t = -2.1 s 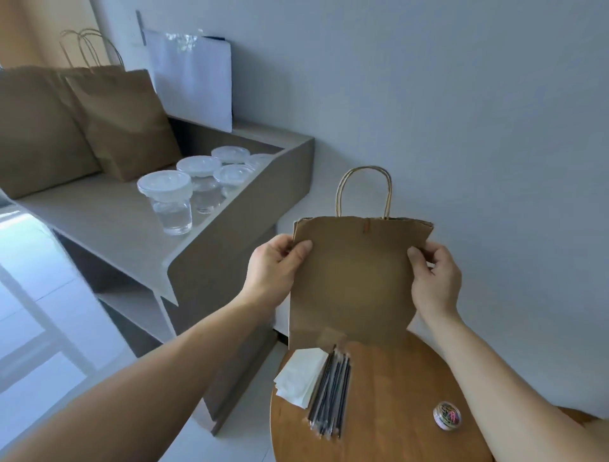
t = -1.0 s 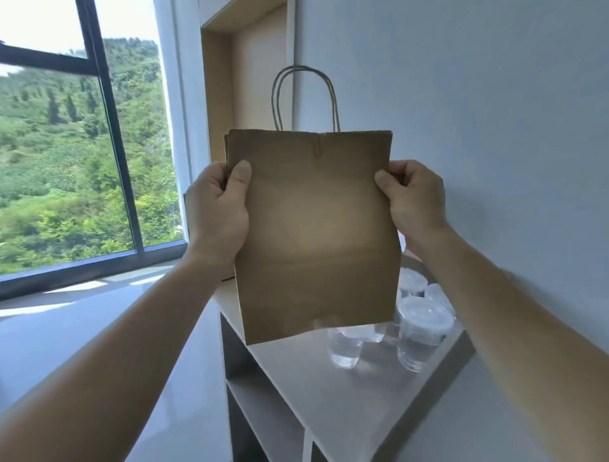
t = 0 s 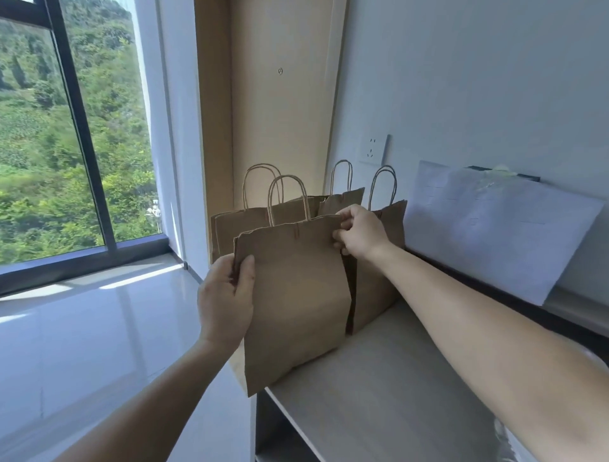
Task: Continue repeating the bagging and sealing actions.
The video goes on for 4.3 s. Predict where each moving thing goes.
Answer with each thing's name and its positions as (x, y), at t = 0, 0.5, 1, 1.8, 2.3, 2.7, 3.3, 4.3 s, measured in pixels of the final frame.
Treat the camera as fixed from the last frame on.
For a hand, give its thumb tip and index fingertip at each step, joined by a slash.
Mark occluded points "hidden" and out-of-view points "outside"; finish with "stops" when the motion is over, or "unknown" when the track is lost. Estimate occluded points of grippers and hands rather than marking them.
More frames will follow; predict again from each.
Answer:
brown paper bag: (295, 300) (304, 292) (311, 295) (468, 413) hidden hidden hidden hidden
left hand: (247, 259)/(247, 276) (268, 261)/(268, 271) (287, 267)/(262, 227) outside unknown
right hand: (336, 234)/(336, 220) (347, 218)/(340, 215) (352, 229)/(354, 218) outside unknown

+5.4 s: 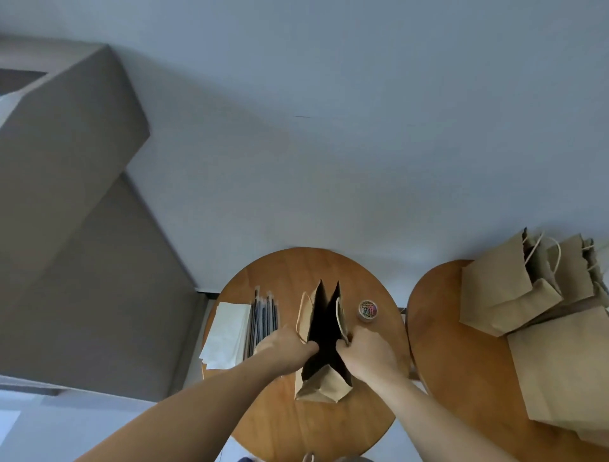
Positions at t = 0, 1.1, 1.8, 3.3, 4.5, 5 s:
clear lidded plastic cup: outside outside outside outside outside (269, 177)
left hand: (315, 343)/(299, 345) (277, 336)/(276, 338) (313, 341)/(303, 297) outside outside (211, 154)/(203, 123)
right hand: (339, 337)/(349, 347) (371, 333)/(374, 324) (355, 330)/(356, 307) outside outside (249, 185)/(267, 125)

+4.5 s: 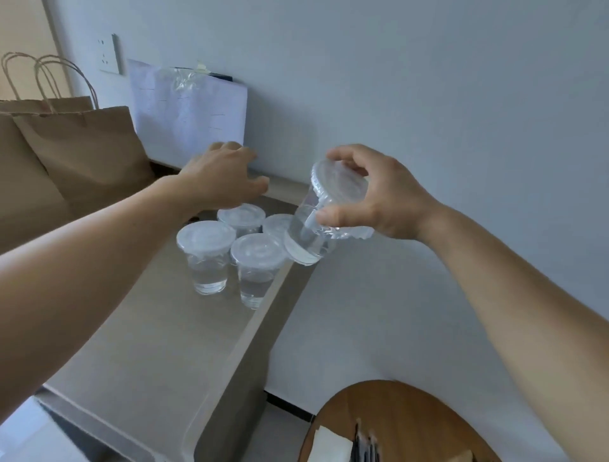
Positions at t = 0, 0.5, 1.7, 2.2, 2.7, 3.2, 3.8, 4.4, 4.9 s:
clear lidded plastic cup: (324, 214) (495, 342) outside outside outside outside outside stops
left hand: (266, 179)/(253, 152) (425, 300)/(412, 268) outside outside outside outside outside (379, 446)/(370, 425) (315, 456)/(300, 443)
right hand: (317, 216)/(325, 153) (482, 348)/(485, 291) outside/(497, 458) outside outside outside outside (416, 423)/(414, 426) outside

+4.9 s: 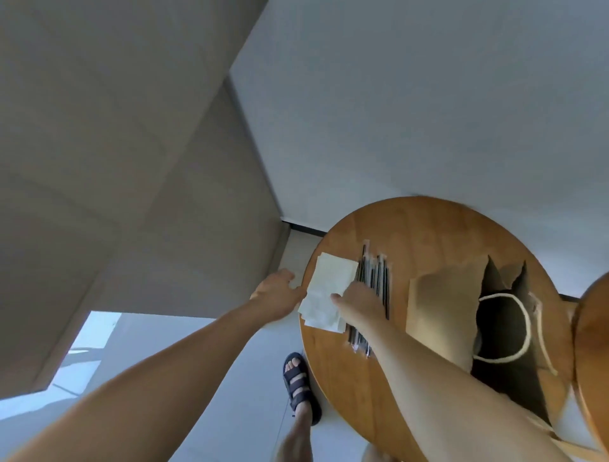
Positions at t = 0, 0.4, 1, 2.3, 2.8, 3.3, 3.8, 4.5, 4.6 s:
white paper napkin: (329, 289) (329, 289) (330, 290) (335, 289) (366, 269) (556, 279) outside (607, 198) (569, 222)
wrapped black straw: hidden hidden hidden (374, 292) (372, 273) (578, 298) outside outside (576, 217)
left hand: (304, 285)/(292, 274) (302, 291)/(294, 279) (307, 289)/(305, 287) (326, 283)/(329, 282) (368, 272)/(367, 273) (558, 267)/(559, 261) outside (502, 373)/(447, 309) (496, 345)/(448, 323)
right hand: (338, 295)/(347, 306) (331, 305)/(337, 318) (333, 310)/(336, 304) (369, 311)/(367, 321) (367, 305)/(363, 319) (593, 311)/(554, 258) outside (579, 203)/(582, 193) (552, 225)/(552, 214)

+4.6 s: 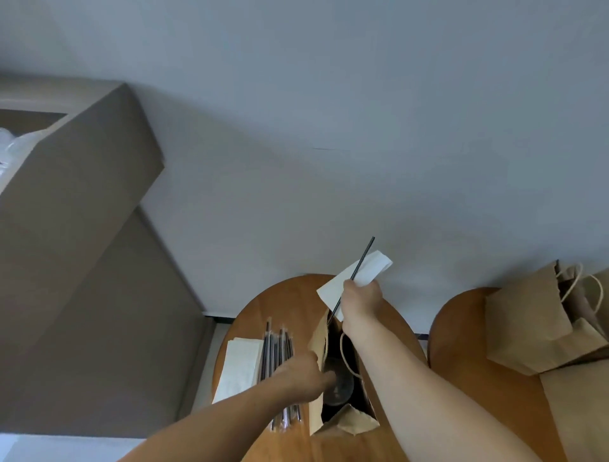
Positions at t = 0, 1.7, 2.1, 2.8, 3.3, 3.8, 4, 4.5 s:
brown paper bag: (341, 379) (348, 373) (343, 382) (334, 372) (357, 381) (362, 392) (364, 392) (366, 383)
white paper napkin: (354, 281) (333, 383) (335, 378) hidden hidden hidden hidden hidden
wrapped black straw: (352, 278) (333, 372) (335, 376) hidden hidden hidden hidden hidden
left hand: (338, 375)/(316, 369) (316, 368)/(317, 377) (316, 354)/(315, 360) (359, 415)/(350, 387) (335, 395)/(331, 400) (344, 378)/(338, 384) (359, 372)/(350, 373) (361, 351)/(358, 355)
right hand: (350, 285)/(351, 278) (347, 365)/(349, 353) (348, 332)/(364, 315) (346, 357)/(342, 368) (378, 358)/(374, 327) (383, 367)/(393, 374) (383, 365)/(387, 371) (403, 332)/(399, 343)

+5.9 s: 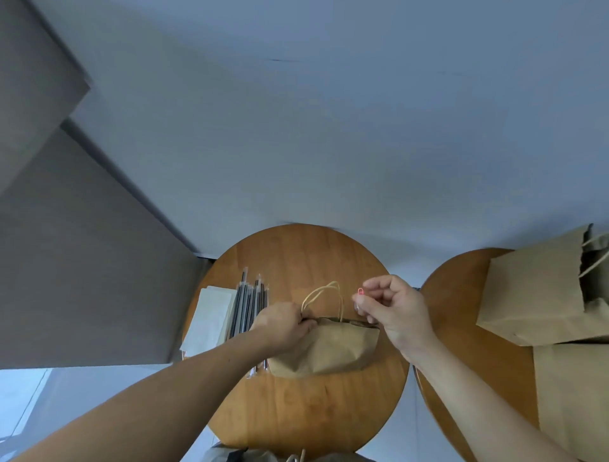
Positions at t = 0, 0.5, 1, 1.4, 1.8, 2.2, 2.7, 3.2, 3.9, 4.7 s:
brown paper bag: (325, 347) (315, 353) (311, 359) (312, 358) (312, 359) (312, 359) (317, 358) stops
red paper clip: (361, 292) (334, 320) (326, 327) (322, 329) (317, 325) hidden hidden hidden hidden hidden
left hand: (312, 318)/(312, 323) (311, 319)/(312, 321) (311, 325)/(312, 326) (311, 325)/(313, 327) (313, 322)/(309, 325) (314, 325)/(304, 330) stops
right hand: (354, 296)/(361, 286) (332, 327)/(332, 318) (325, 333)/(322, 326) (324, 328)/(322, 330) (322, 319)/(315, 318) (325, 320)/(325, 320) (328, 313)/(320, 311) (324, 318)/(319, 321) (327, 310)/(312, 300) (331, 313)/(323, 306)

